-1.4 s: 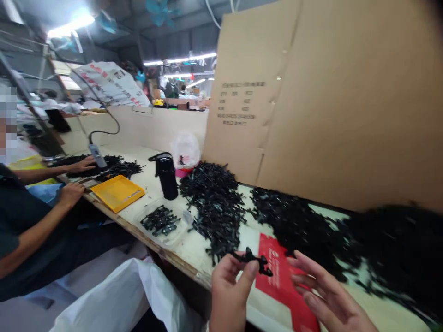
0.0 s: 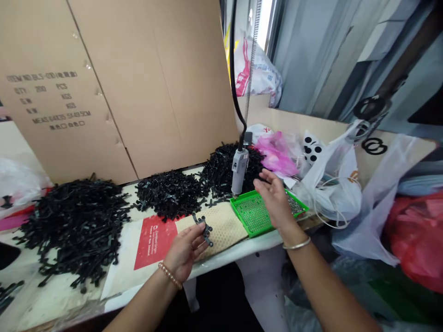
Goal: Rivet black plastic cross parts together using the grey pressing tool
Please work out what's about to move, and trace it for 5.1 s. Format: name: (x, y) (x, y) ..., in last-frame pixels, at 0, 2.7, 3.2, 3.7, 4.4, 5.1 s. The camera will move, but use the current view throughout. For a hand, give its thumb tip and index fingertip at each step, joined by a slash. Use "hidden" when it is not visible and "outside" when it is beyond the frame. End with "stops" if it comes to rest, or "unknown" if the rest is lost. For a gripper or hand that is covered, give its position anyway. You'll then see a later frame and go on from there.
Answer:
black plastic cross assembly: (204, 230) hidden (195, 236) (213, 221) (217, 225) (224, 222)
grey corded pressing tool: (239, 172) (239, 172) (239, 172) (239, 172) (239, 172) (249, 167)
right hand: (256, 180)/(262, 171) (251, 258)/(253, 255) unknown

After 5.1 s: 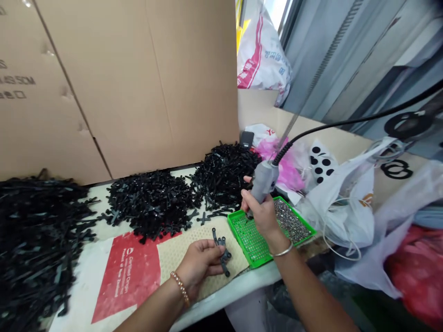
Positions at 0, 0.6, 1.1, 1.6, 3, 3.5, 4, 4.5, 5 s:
grey corded pressing tool: (260, 186) (253, 193) (255, 193) (257, 192) (247, 196) stops
right hand: (243, 190)/(245, 180) (235, 197)/(233, 193) unknown

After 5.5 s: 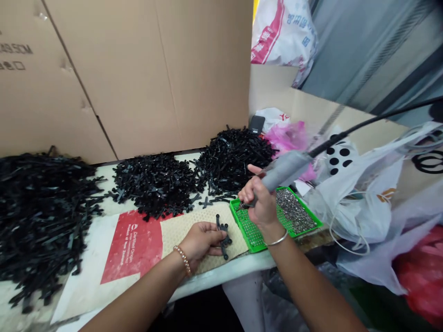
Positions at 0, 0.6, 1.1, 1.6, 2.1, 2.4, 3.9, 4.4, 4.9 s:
grey corded pressing tool: (278, 176) (256, 184) (255, 184) (253, 186) (251, 187) (246, 186) (253, 178) stops
right hand: (251, 180)/(247, 171) (232, 189)/(229, 185) (231, 190)/(228, 186) (229, 192)/(226, 187) (227, 194)/(224, 189) (223, 196)/(221, 193) (235, 185)/(232, 182) stops

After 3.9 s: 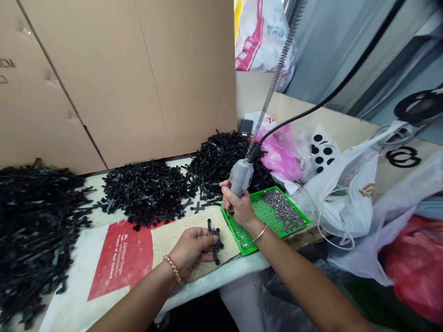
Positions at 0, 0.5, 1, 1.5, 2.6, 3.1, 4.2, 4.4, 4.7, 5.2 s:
grey corded pressing tool: (239, 181) (239, 182) (239, 183) (258, 178) (245, 203) (247, 203) (239, 209) (237, 212) (264, 193) (243, 183)
right hand: (222, 188)/(220, 185) (222, 190)/(220, 188) (223, 191)/(220, 188) (235, 185)/(232, 181) (220, 213)/(217, 207) (222, 212)/(218, 207) (215, 224)/(213, 218) (211, 235)/(209, 226) (233, 204)/(228, 196) (225, 191)/(223, 187)

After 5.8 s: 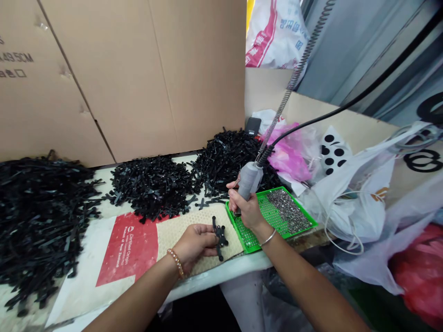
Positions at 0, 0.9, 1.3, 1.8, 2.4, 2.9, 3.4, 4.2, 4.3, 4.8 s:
grey corded pressing tool: (248, 184) (247, 185) (247, 185) (272, 179) (247, 195) stops
right hand: (229, 191)/(227, 187) (228, 193)/(226, 189) (228, 193)/(227, 189) (243, 187)/(240, 177) (222, 203)/(219, 196) stops

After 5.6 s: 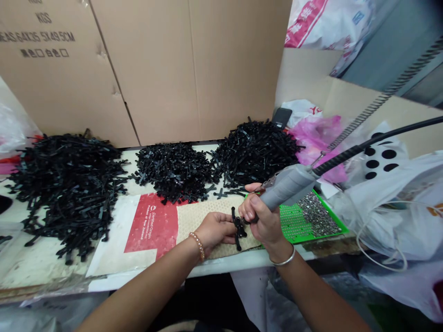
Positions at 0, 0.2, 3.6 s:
left hand: (242, 232)/(243, 227) (243, 231)/(243, 227) (26, 243)/(35, 236)

